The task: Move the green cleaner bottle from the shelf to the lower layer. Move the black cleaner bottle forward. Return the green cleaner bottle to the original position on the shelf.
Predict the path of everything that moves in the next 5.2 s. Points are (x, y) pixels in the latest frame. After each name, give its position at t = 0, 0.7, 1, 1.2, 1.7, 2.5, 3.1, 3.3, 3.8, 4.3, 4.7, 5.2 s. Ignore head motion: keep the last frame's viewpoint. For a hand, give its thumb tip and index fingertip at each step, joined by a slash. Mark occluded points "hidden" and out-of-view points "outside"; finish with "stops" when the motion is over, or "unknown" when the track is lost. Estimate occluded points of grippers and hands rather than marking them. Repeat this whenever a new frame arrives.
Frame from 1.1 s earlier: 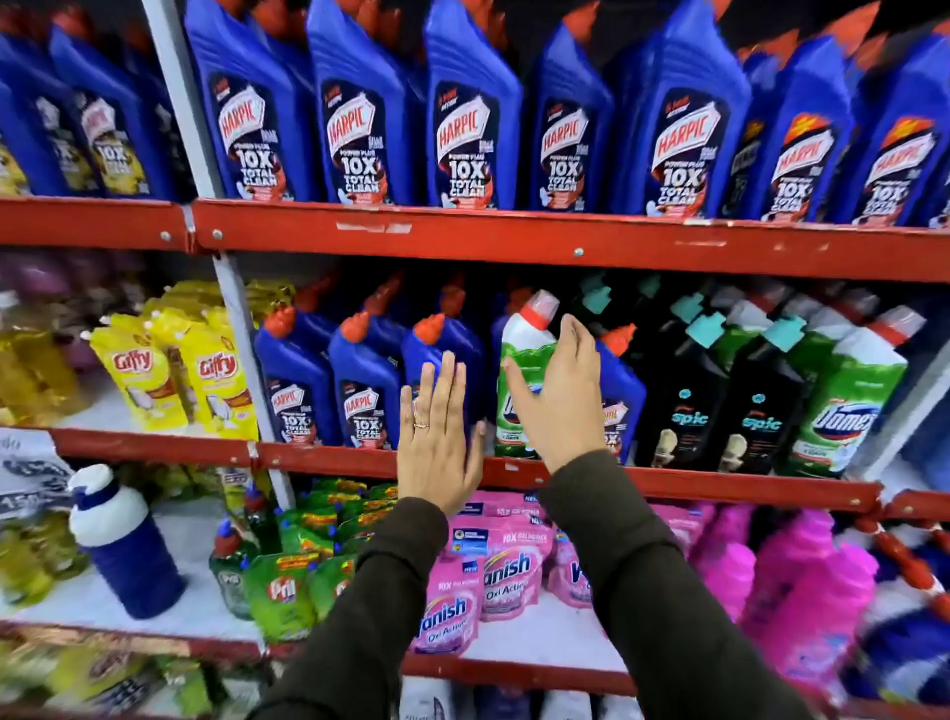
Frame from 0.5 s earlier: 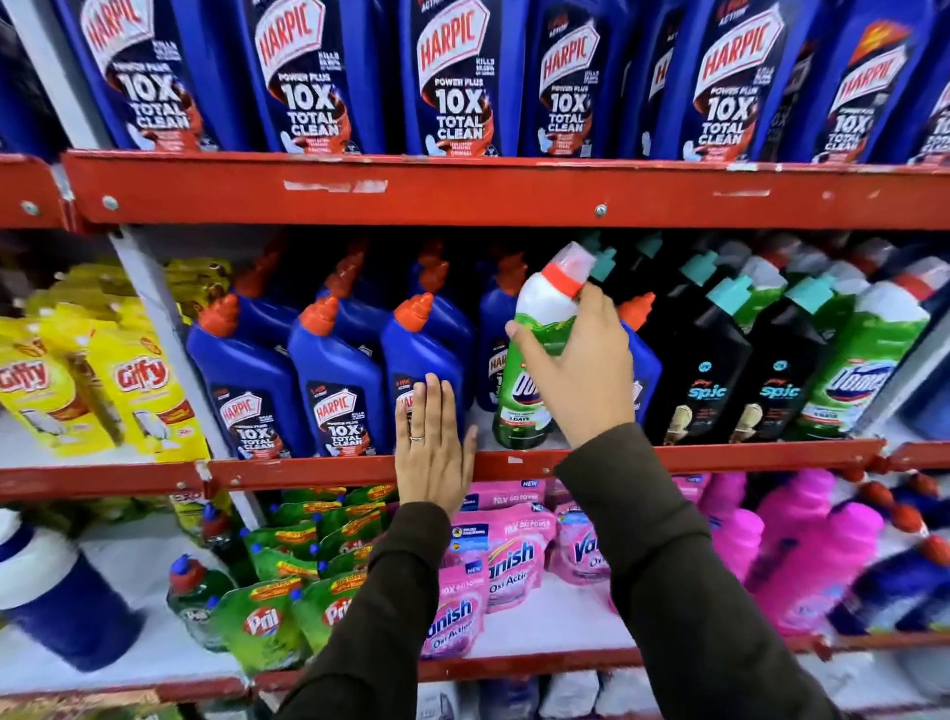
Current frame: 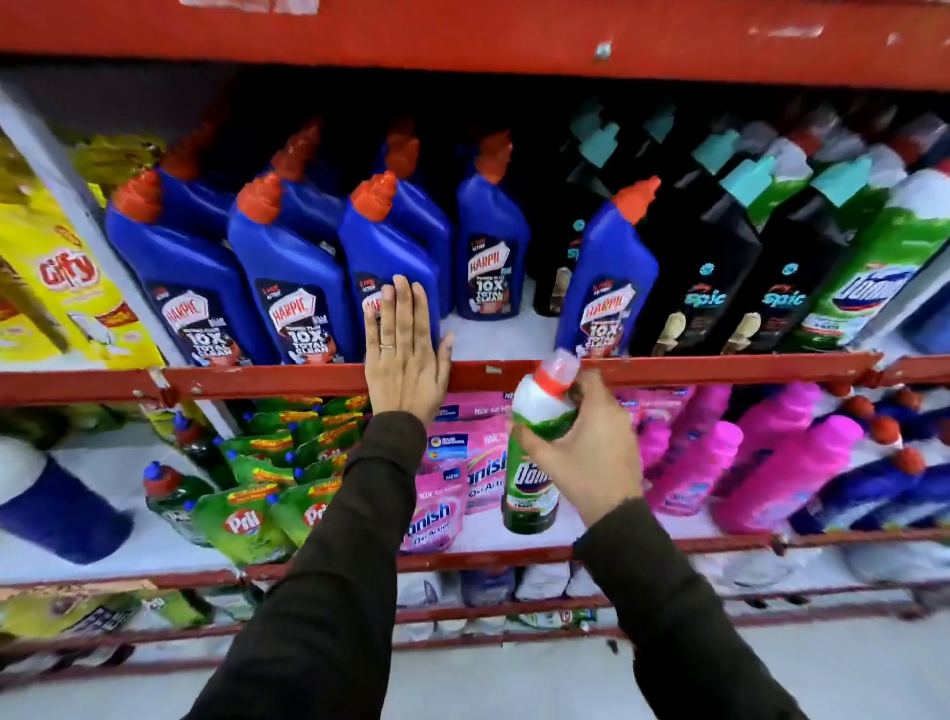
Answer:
green Domex cleaner bottle: (537, 445) (534, 495) (535, 498) (535, 498) (535, 498) (535, 498) (535, 498) (535, 498) (535, 498) (535, 498) (542, 499) (820, 313)
blue Harpic cleaner bottle: (609, 282) (609, 282) (609, 282) (595, 273) (495, 273) (499, 281) stops
black Spic cleaner bottle: (790, 267) (790, 267) (790, 267) (790, 267) (790, 267) (794, 239) (801, 258) (697, 274) (595, 278) (602, 271) stops
right hand: (511, 428)/(554, 394) (507, 492)/(565, 426) (586, 288)/(665, 243) (572, 245)/(623, 241) (466, 232)/(520, 229) (792, 170)/(877, 156) (799, 186)/(874, 194) (700, 175)/(753, 209) (566, 209)/(630, 216) (540, 371)/(591, 352) (529, 497)/(570, 476) (814, 290)/(897, 258)

